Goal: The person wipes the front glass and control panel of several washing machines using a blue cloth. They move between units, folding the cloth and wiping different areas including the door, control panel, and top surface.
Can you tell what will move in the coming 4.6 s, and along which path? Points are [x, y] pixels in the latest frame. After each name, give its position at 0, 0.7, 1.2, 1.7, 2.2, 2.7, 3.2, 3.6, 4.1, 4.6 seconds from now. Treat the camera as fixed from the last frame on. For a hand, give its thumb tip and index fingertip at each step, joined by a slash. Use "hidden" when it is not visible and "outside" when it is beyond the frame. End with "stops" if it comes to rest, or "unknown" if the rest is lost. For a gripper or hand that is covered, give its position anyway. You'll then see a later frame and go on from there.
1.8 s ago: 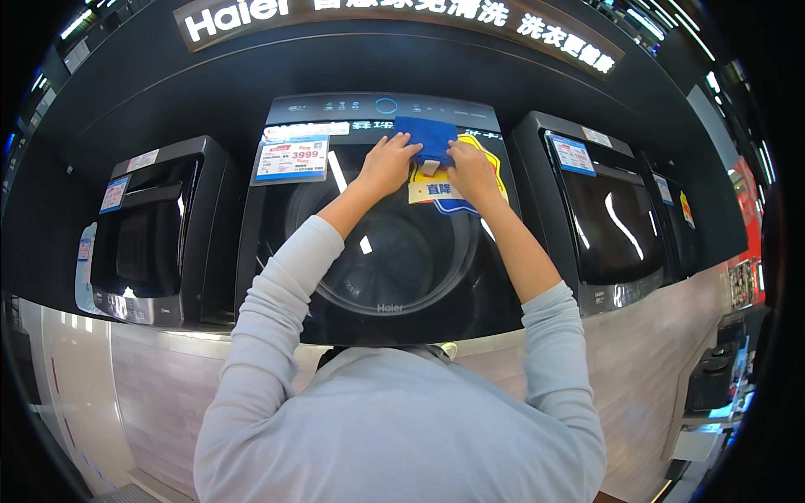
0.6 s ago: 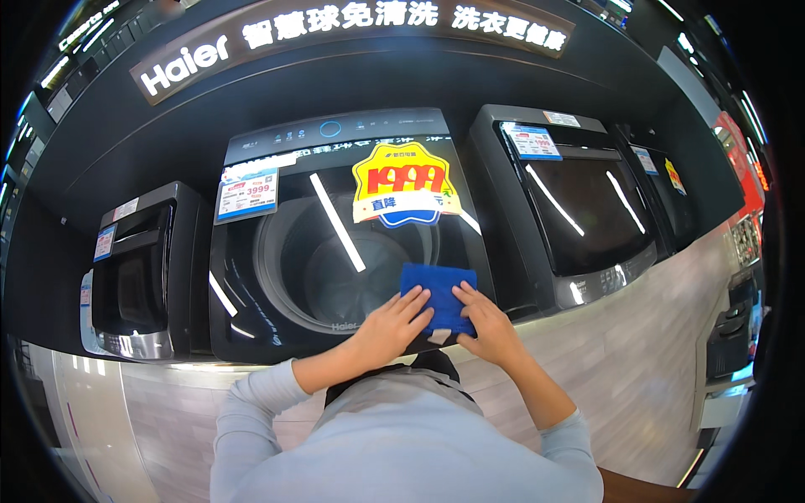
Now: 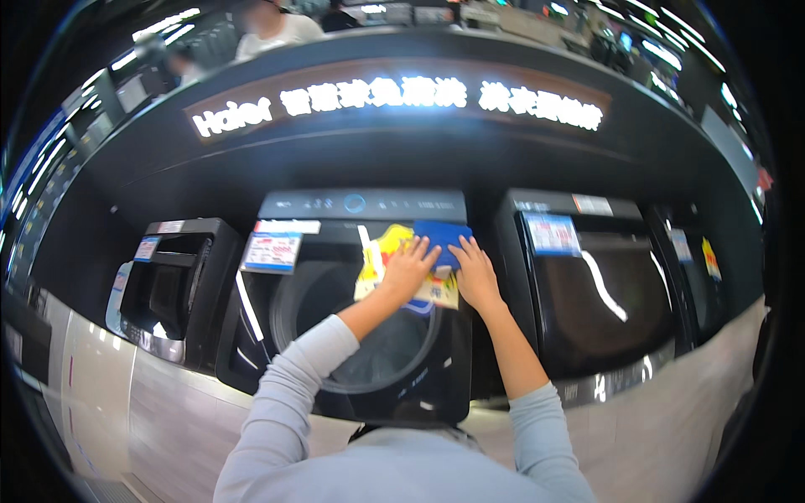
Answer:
blue cleaning cloth: [441, 245] [404, 199] [300, 202] [331, 196] [454, 200] [463, 245] [460, 364] [450, 411] [329, 401] [229, 372]
left hand: [423, 269]/[439, 247] [389, 222]/[397, 203] [284, 227]/[293, 206] [316, 216]/[323, 201] [438, 222]/[447, 204] [441, 265]/[446, 254] [439, 389]/[439, 376] [425, 425]/[430, 425] [312, 401]/[308, 403] [213, 378]/[216, 374]
right hand: [461, 270]/[453, 247] [414, 225]/[413, 203] [312, 222]/[306, 202] [355, 211]/[344, 196] [479, 219]/[468, 200] [479, 266]/[477, 255] [471, 385]/[475, 366] [450, 447]/[456, 434] [321, 432]/[327, 422] [230, 399]/[235, 388]

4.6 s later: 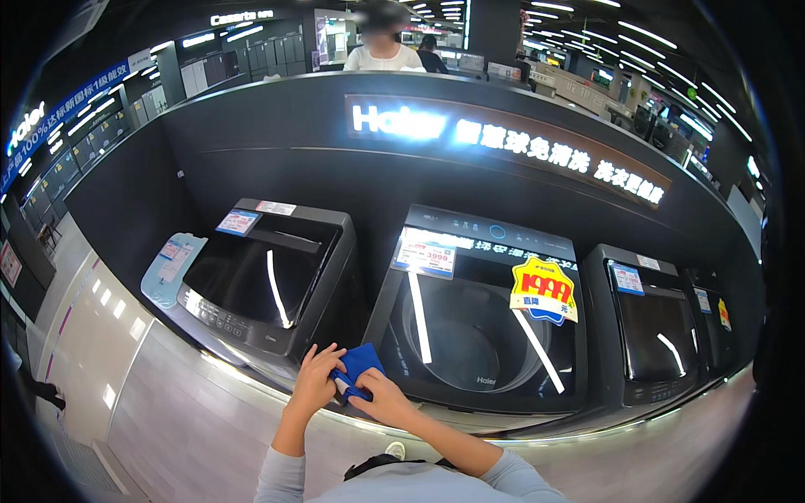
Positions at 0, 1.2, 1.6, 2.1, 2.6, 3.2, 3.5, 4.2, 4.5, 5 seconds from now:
blue cleaning cloth: [357, 372] [351, 466] [322, 457] [277, 323] [291, 310] [325, 240] [336, 223] [314, 225] [300, 247] [280, 310]
left hand: [332, 377]/[340, 373] [345, 459]/[341, 442] [304, 451]/[302, 438] [260, 321]/[250, 297] [284, 337]/[287, 311] [322, 262]/[323, 240] [330, 242]/[333, 222] [296, 237]/[306, 226] [283, 261]/[292, 250] [265, 323]/[277, 303]
right hand: [353, 402]/[359, 390] [380, 465]/[369, 459] [335, 457]/[341, 450] [289, 328]/[311, 315] [289, 336]/[298, 316] [326, 257]/[334, 242] [333, 237]/[343, 224] [316, 245]/[319, 227] [302, 272]/[304, 253] [278, 336]/[283, 316]

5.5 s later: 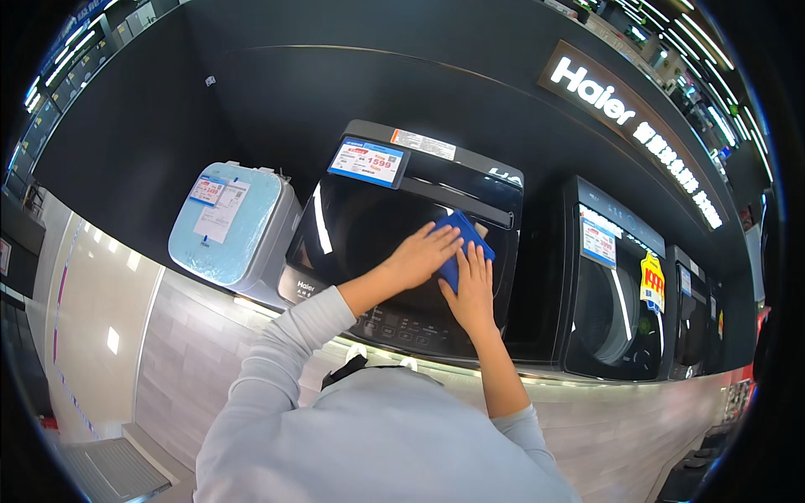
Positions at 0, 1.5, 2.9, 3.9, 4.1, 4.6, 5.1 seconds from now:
blue cleaning cloth: [459, 249] [428, 259] [300, 271] [375, 314] [414, 328] [472, 338] [474, 343]
left hand: [433, 261]/[460, 239] [411, 293]/[422, 253] [288, 286]/[288, 261] [373, 334]/[355, 305] [408, 351]/[395, 318] [465, 368]/[475, 332] [466, 364]/[478, 342]
right hand: [443, 282]/[461, 249] [431, 294]/[428, 262] [298, 307]/[296, 285] [373, 345]/[369, 324] [412, 358]/[413, 331] [472, 367]/[479, 340] [474, 366]/[481, 347]

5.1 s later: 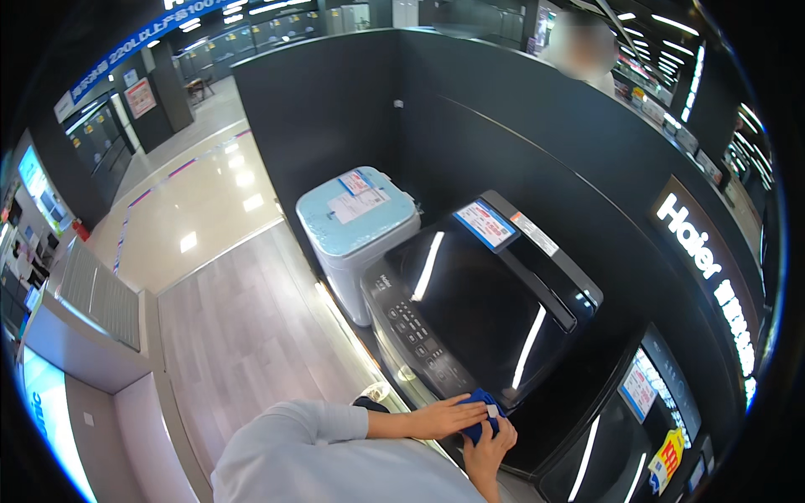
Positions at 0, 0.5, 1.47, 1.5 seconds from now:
blue cleaning cloth: [481, 416] [418, 361] [377, 283] [376, 280]
left hand: [462, 430]/[485, 416] [404, 381]/[422, 365] [373, 288]/[374, 291] [373, 287]/[373, 290]
right hand: [467, 438]/[485, 422] [419, 383]/[424, 366] [373, 293]/[380, 258] [372, 289]/[380, 254]

